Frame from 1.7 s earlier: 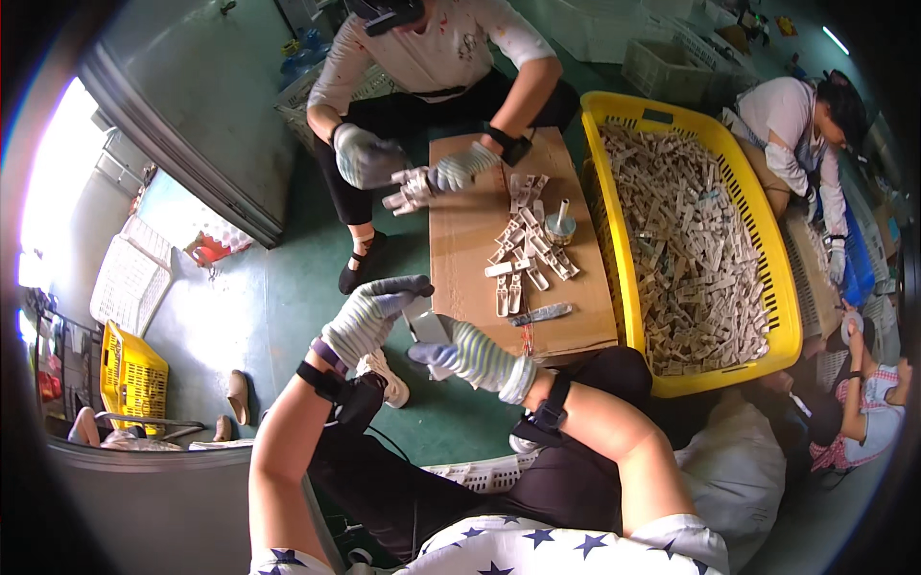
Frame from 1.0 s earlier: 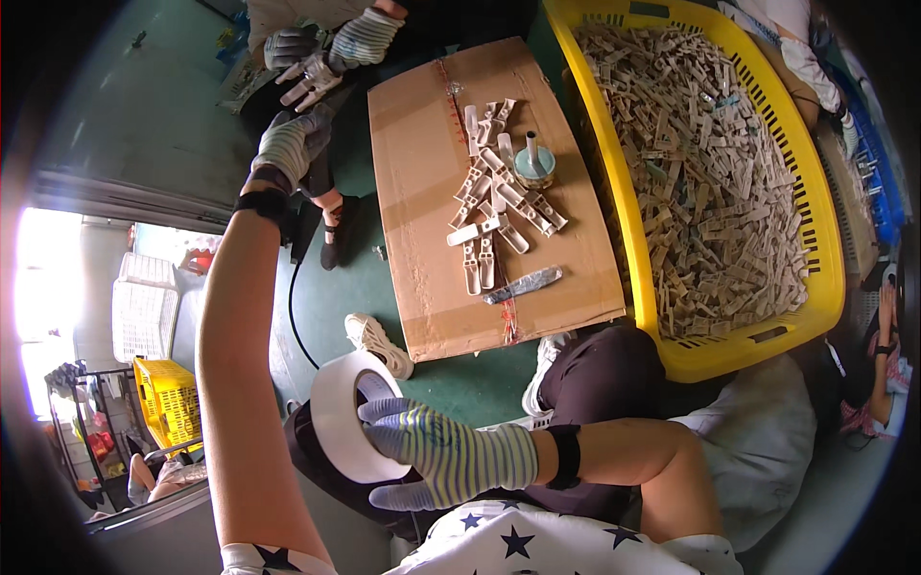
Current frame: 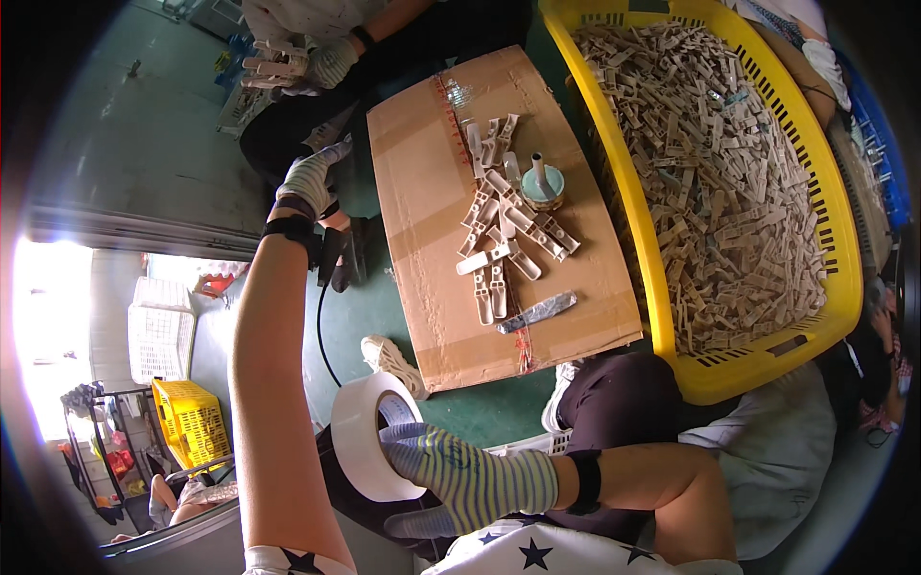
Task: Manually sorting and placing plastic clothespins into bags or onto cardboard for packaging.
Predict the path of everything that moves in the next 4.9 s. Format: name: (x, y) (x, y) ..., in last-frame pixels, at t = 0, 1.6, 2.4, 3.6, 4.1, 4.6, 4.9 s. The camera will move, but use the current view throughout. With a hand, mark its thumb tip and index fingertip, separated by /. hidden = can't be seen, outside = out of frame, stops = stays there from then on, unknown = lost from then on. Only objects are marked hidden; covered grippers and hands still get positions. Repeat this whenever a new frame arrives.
white tape roll: (377, 437) (361, 458) (454, 431) (460, 412) (441, 422) (455, 416) (455, 419)
left hand: (343, 145)/(334, 157) (275, 169)/(249, 168) (448, 368)/(443, 349) (470, 406)/(463, 369) (454, 407)/(451, 377) (455, 407)/(450, 377) (467, 411)/(458, 377)
right hand: (395, 523)/(372, 447) (376, 518)/(371, 477) (458, 410)/(459, 414) (694, 219)/(709, 204) (671, 239)/(671, 215) (652, 232)/(649, 220) (680, 215)/(681, 201)

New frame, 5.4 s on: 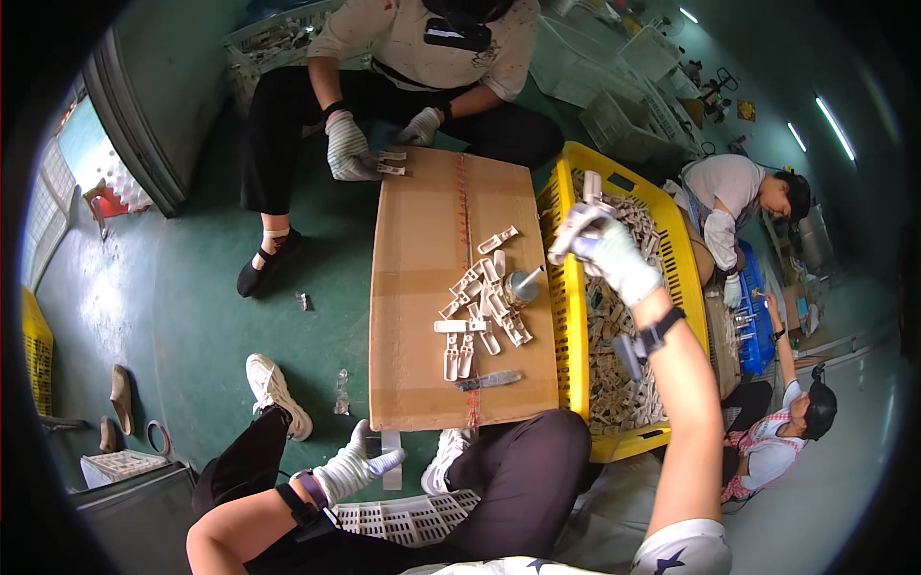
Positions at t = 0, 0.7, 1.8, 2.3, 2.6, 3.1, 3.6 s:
handful of plastic clothespins: (578, 218) (484, 230) (484, 230) (484, 230) (484, 230) (484, 230) hidden
handful of plastic clothespins: hidden hidden hidden (633, 339) (651, 332) (660, 263) (490, 197)
left hand: (401, 460)/(368, 424) (397, 461)/(361, 423) (381, 420)/(382, 414) (373, 420)/(368, 415) (379, 419)/(372, 413) (372, 431)/(358, 417) (378, 441)/(352, 411)
right hand: (571, 244)/(573, 222) (554, 231)/(559, 206) (615, 346)/(652, 339) (627, 344)/(654, 335) (643, 337)/(655, 330) (644, 269)/(650, 263) (473, 218)/(481, 202)

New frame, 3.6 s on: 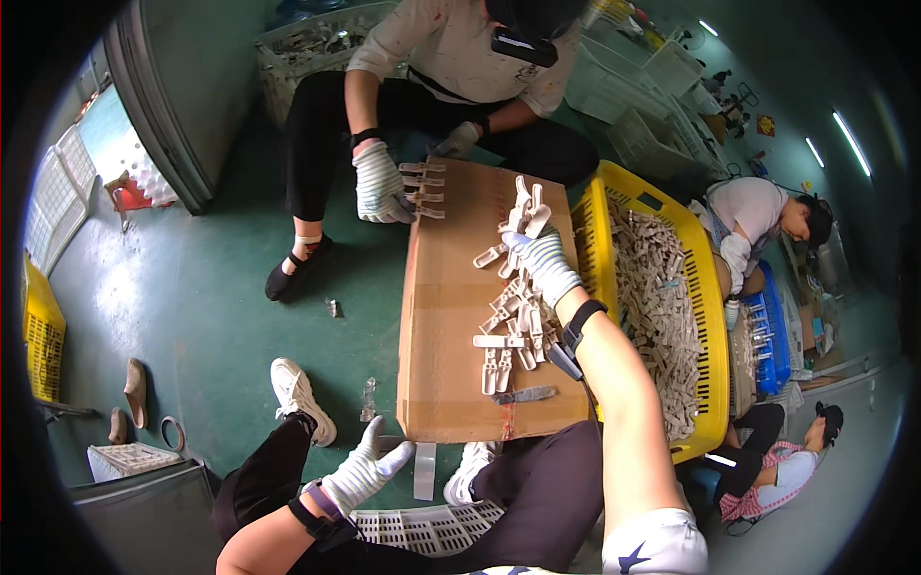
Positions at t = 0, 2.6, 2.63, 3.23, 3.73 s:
handful of plastic clothespins: hidden (602, 334) (615, 332) (611, 245) (527, 256)
left hand: (409, 452)/(380, 422) (373, 424)/(368, 421) (379, 422)/(372, 418) (361, 422)/(357, 402) (375, 425)/(366, 399)
right hand: (509, 236)/(516, 220) (588, 348)/(589, 335) (600, 354)/(607, 334) (604, 251)/(629, 215) (532, 251)/(562, 230)

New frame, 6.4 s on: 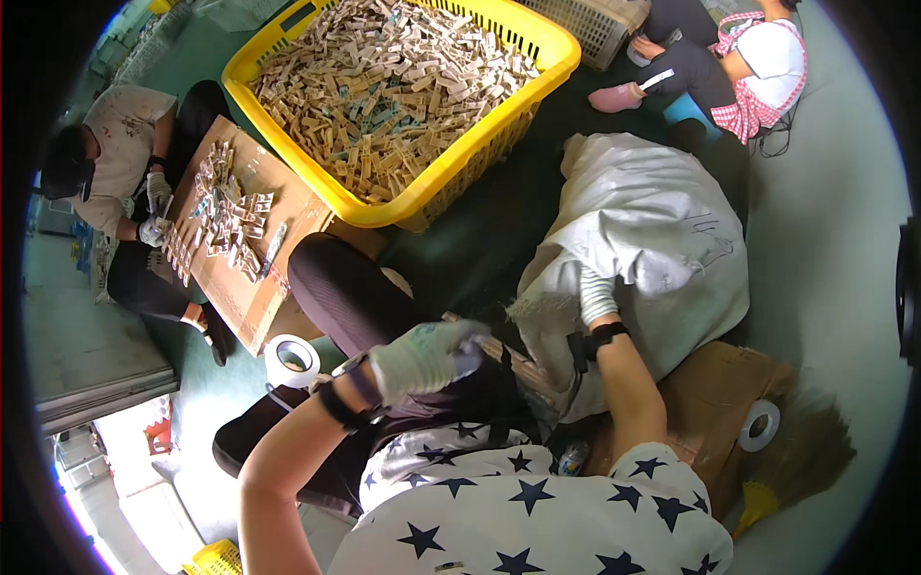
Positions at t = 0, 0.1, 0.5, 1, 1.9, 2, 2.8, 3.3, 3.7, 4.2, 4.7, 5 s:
white tape roll: (292, 359) (292, 359) (292, 359) (292, 359) (292, 359) (292, 359) (293, 363) (295, 366) (295, 360) (305, 355) (312, 359) (317, 369)
small metal funnel: hidden hidden hidden hidden hidden hidden hidden hidden hidden (455, 252) (255, 157) (264, 150)
white woven sack: (640, 259) (644, 259) (643, 253) (643, 255) (638, 255) (633, 251) (621, 245) (604, 230) (618, 236) (449, 342) stops
left hand: (481, 369)/(483, 332) (528, 341)/(512, 284) (558, 337)/(566, 324) (517, 285)/(521, 278) (442, 332)/(435, 292) (351, 353)/(334, 332) (270, 339)/(269, 339) (275, 342)/(278, 345) (274, 337)/(272, 338) (278, 341)/(276, 334) (283, 346)/(283, 336) (291, 350)/(292, 340)
right hand: (590, 246)/(592, 233) (608, 253)/(609, 235) (589, 247)/(582, 247) (524, 321)/(517, 307) (520, 326)/(523, 319) (523, 331)/(524, 324) (498, 317)/(500, 309) (504, 323)/(506, 316) (540, 309)/(543, 303) (502, 226)/(465, 223) (264, 155)/(260, 144) (273, 143)/(272, 127)

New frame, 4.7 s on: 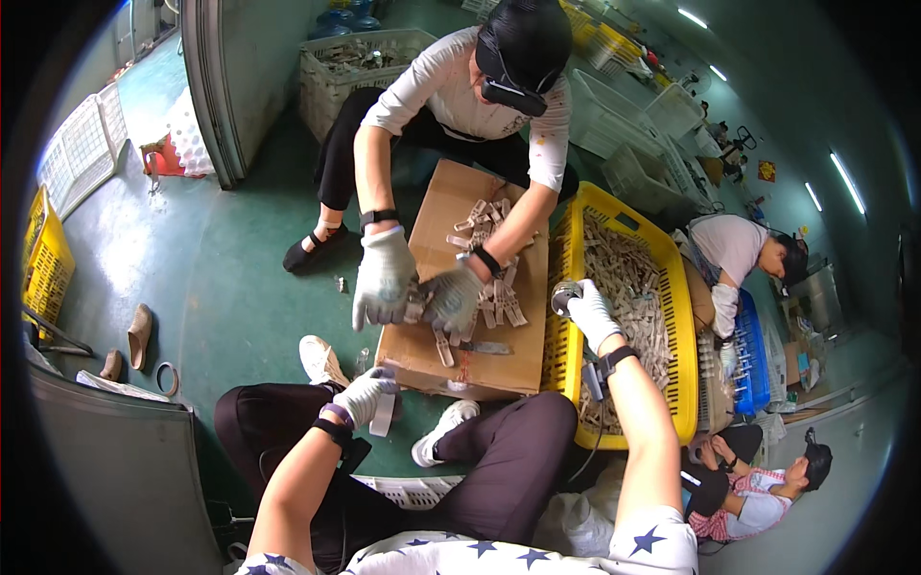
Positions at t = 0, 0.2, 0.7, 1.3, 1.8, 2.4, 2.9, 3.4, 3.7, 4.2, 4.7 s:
small metal funnel: (566, 298) (547, 276) (528, 279) (532, 267) stops
right hand: (564, 301)/(567, 287) (552, 280)/(563, 271) (529, 304)/(531, 278) (527, 350)/(525, 339) (486, 348)/(480, 338) (512, 335)/(509, 328) (514, 335)/(516, 329) (500, 338)/(501, 331) (498, 340)/(499, 334) (505, 347)/(507, 341) (510, 354)/(511, 349)

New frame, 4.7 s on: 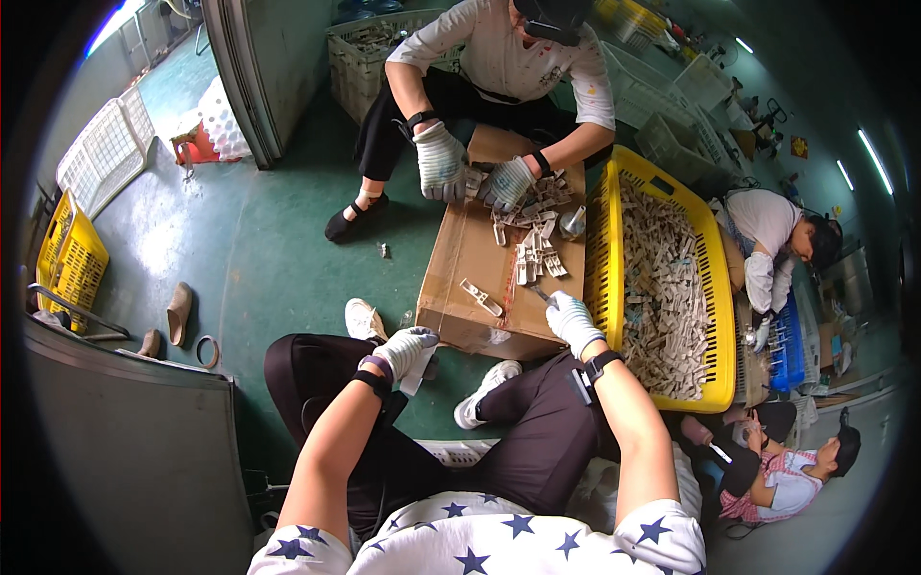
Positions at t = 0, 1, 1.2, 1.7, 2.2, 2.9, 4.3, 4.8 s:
white tape roll: (414, 371) (411, 372) (413, 373) (413, 372) (408, 374) (408, 375) (412, 385) (426, 356)
flat metal knife: (544, 296) (543, 301) (544, 299) (543, 300) (541, 298) (542, 300) (540, 299) (462, 308)
left hand: (440, 338)/(437, 342) (434, 343)/(434, 346) (437, 342)/(436, 347) (435, 343)/(436, 347) (432, 343)/(434, 345) (431, 347)/(431, 351) (436, 357)/(434, 363) (445, 320)/(445, 324)
right hand: (553, 308)/(555, 304) (550, 313)/(552, 309) (552, 313)/(554, 310) (551, 313)/(553, 310) (550, 312)/(552, 309) (551, 312)/(552, 308) (550, 311)/(552, 307) (478, 315)/(480, 312)

